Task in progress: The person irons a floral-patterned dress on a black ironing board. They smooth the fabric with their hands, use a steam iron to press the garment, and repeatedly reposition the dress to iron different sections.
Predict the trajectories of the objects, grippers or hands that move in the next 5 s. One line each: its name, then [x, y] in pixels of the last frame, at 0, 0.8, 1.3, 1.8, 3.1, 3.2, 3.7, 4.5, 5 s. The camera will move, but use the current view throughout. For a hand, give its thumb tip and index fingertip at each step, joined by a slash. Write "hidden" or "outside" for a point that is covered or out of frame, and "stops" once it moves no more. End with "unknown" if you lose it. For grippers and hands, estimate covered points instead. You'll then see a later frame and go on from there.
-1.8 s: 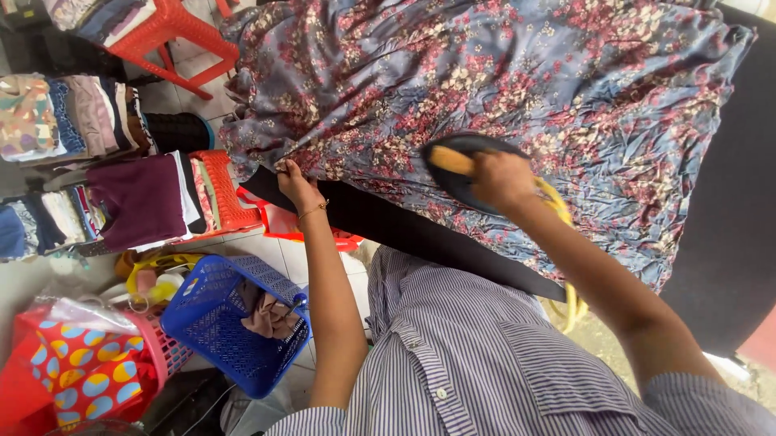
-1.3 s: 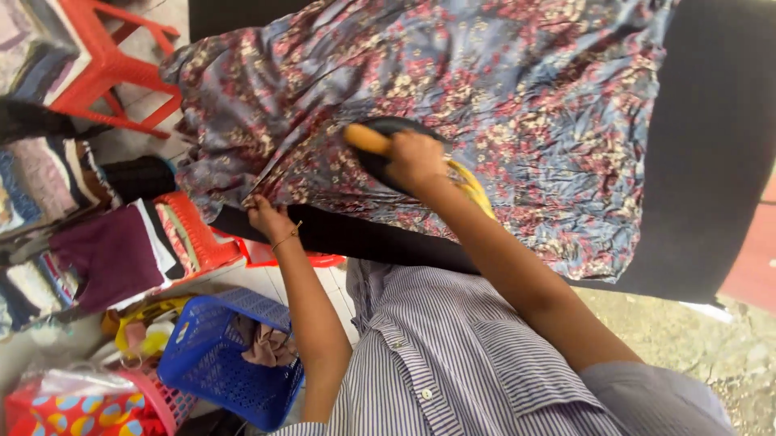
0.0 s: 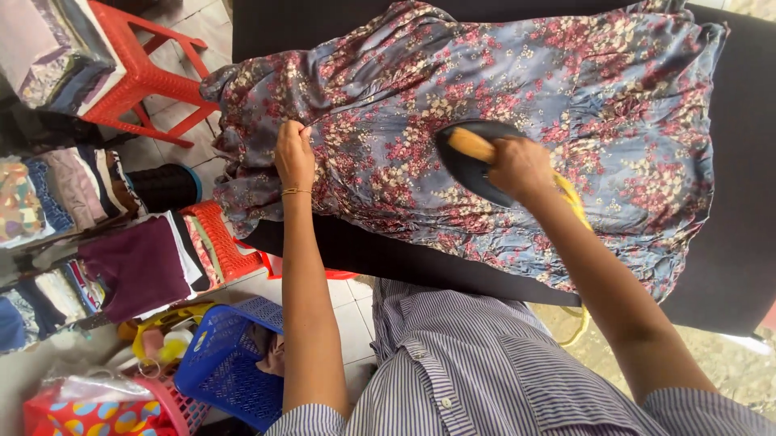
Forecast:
blue floral dress: [461, 115] [462, 147] [483, 137] [495, 134] [523, 131] [523, 133] [530, 140] [523, 140] [514, 136]
black steam iron with wooden handle: [483, 160] [626, 138] [638, 207] [727, 123] [567, 248] [568, 259] [696, 273] [662, 247] [617, 261]
left hand: [309, 127]/[304, 134] [307, 126]/[304, 130] [521, 39]/[531, 27] [607, 9]/outside [503, 259]/[499, 231] [493, 260]/[489, 232] [532, 238]/[521, 227] [564, 163]/[553, 160] [535, 276]/[539, 253]
right hand: [497, 173]/[496, 163] [631, 152]/[631, 146] [643, 231]/[641, 225] [729, 139]/[728, 138] [551, 273]/[555, 261] [550, 289]/[550, 275] [683, 290]/[685, 287] [639, 264]/[650, 257] [597, 279]/[608, 271]

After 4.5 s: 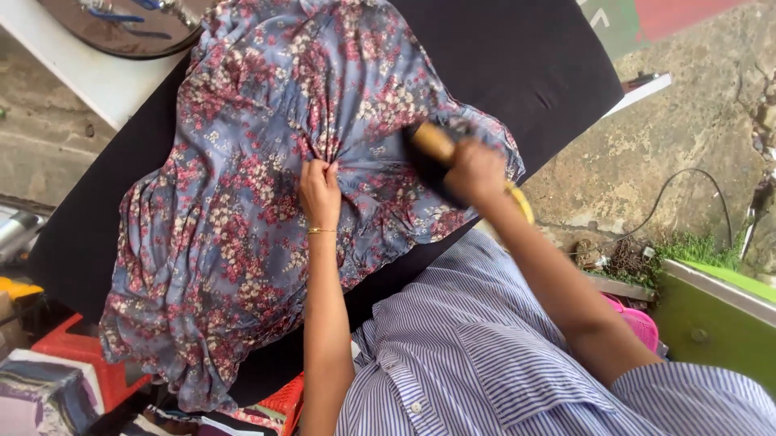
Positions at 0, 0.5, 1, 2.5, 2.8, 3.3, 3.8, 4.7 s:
blue floral dress: [291, 188] [285, 190] [283, 194] [281, 194] [277, 191] [270, 215] [276, 193] [264, 217]
black steam iron with wooden handle: [445, 160] [441, 190] [496, 160] [423, 28] stops
left hand: [338, 165]/[329, 171] [416, 249]/[400, 233] [408, 225]/[409, 221] [232, 343]/[239, 337] [233, 344]/[244, 342] [217, 369]/[223, 350] [274, 332]/[270, 333] [297, 292]/[295, 285]
right hand: [462, 171]/[463, 158] [458, 202]/[458, 189] [524, 167]/[533, 155] [497, 20]/[487, 19] [484, 107]/[492, 96] [528, 62]/[544, 64] [514, 34]/[513, 24] [285, 345]/[297, 342]

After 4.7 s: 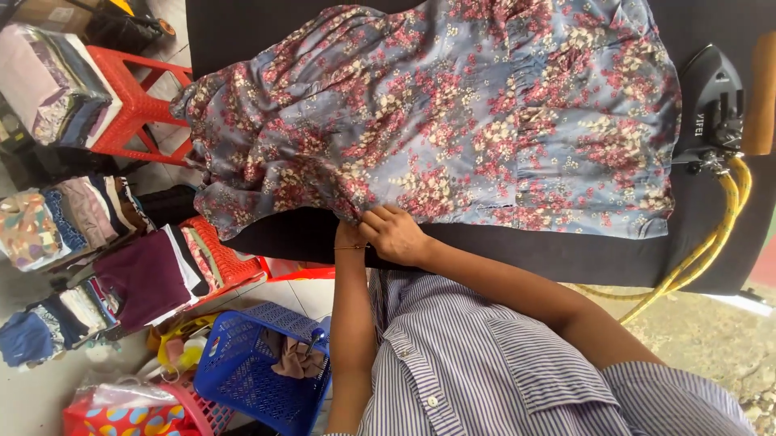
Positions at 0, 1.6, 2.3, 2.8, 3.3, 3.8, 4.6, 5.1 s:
blue floral dress: [436, 121] [457, 89] [432, 111] stops
left hand: [385, 199]/[387, 193] [220, 156]/[232, 147] [281, 186]/[289, 194] [295, 197]/[291, 203] [379, 211]/[388, 200] [392, 205]/[388, 200] [389, 219]/[386, 215] [385, 215]/[385, 218]

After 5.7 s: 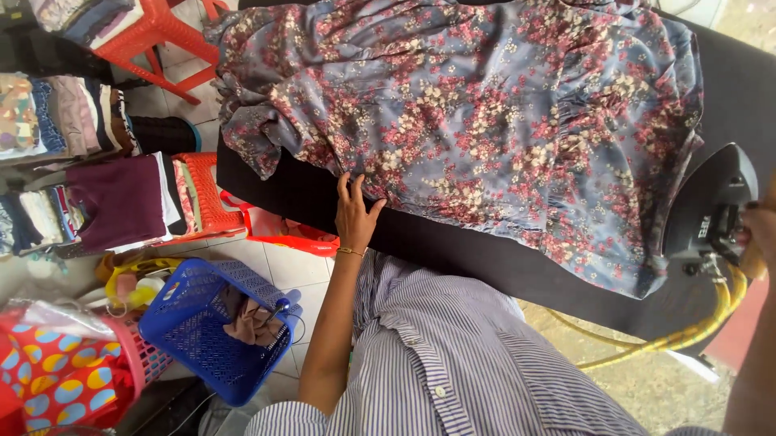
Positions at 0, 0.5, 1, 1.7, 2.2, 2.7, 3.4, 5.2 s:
blue floral dress: [461, 121] [457, 108] [450, 107] [455, 110] [456, 100] [455, 105] [462, 111] [335, 194]
black steam iron with wooden handle: [718, 212] [441, 201] [431, 196] [409, 189] [355, 165] [406, 180] [422, 192] [696, 181]
left hand: [383, 198]/[361, 175] [332, 166]/[334, 162] [314, 169]/[317, 177] [284, 153]/[291, 154] [284, 152]/[277, 149] [282, 152]/[279, 150] [284, 148]/[277, 149] [164, 323]/[127, 351]
right hand: [733, 208]/[736, 203] [437, 207]/[440, 201] [415, 198]/[427, 204] [396, 197]/[404, 194] [345, 177]/[344, 171] [393, 194]/[399, 188] [415, 207]/[415, 203] [392, 219]/[380, 177]

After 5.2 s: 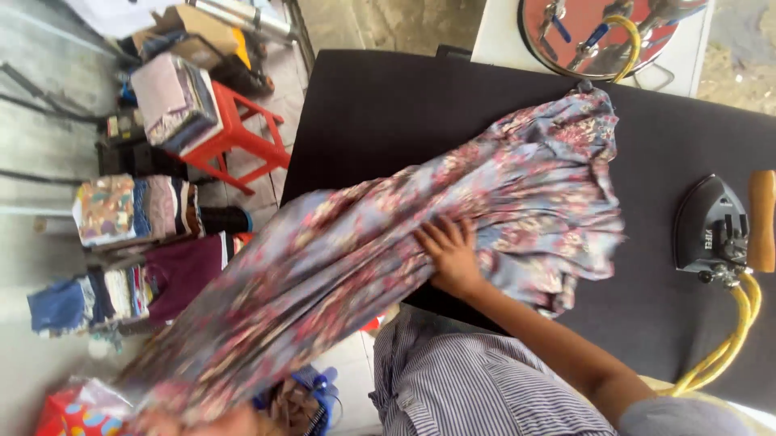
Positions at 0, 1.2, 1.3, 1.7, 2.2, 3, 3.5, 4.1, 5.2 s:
blue floral dress: [382, 248] [485, 258] [490, 264] [446, 212] [451, 212] [476, 201] [478, 215] [480, 220] [491, 218]
left hand: [240, 363]/[209, 389] [377, 208]/[359, 190] [377, 193]/[356, 182] [327, 191]/[327, 183] [248, 156]/[253, 140] [432, 281]/[435, 285] [411, 268]/[416, 272] [420, 282]/[419, 281] [377, 257]/[383, 257]
right hand: [429, 275]/[417, 237] outside outside/[564, 427] [509, 173]/[530, 181] [626, 189]/[654, 178] [521, 306]/[526, 315] [627, 313]/[635, 319] [646, 332]/[655, 338] [621, 155]/[614, 165]

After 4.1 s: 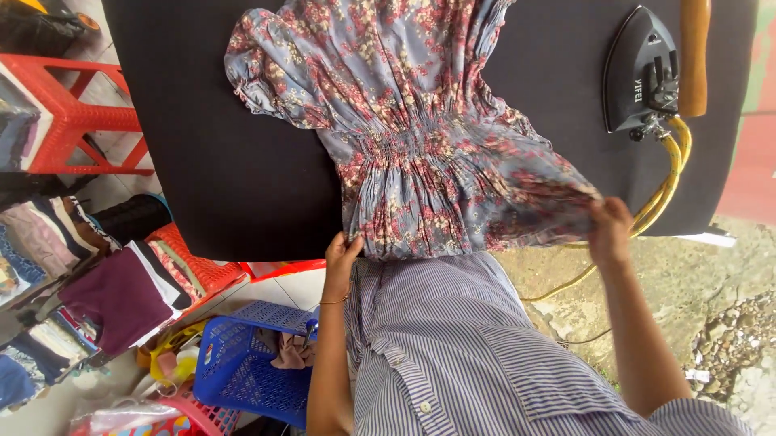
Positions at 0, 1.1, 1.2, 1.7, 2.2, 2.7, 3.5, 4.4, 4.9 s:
blue floral dress: [406, 139] [415, 137] [409, 139] [430, 133] [433, 117] [432, 113] [420, 124] [417, 114] [421, 116]
black steam iron with wooden handle: [646, 70] [646, 70] [646, 70] [646, 70] [646, 70] [648, 74] [508, 19] [538, 18] [534, 20]
left hand: [362, 236]/[361, 235] [306, 228]/[313, 224] [328, 171]/[330, 160] [430, 54]/[438, 40] [489, 9]/outside [480, 7]/outside outside outside outside
right hand: [590, 203]/[598, 207] [541, 14]/[536, 28] outside/[525, 8] [556, 25]/[579, 26] outside [675, 74]/[676, 76] [525, 13]/[526, 8] [564, 6]/[569, 4] [560, 10]/outside

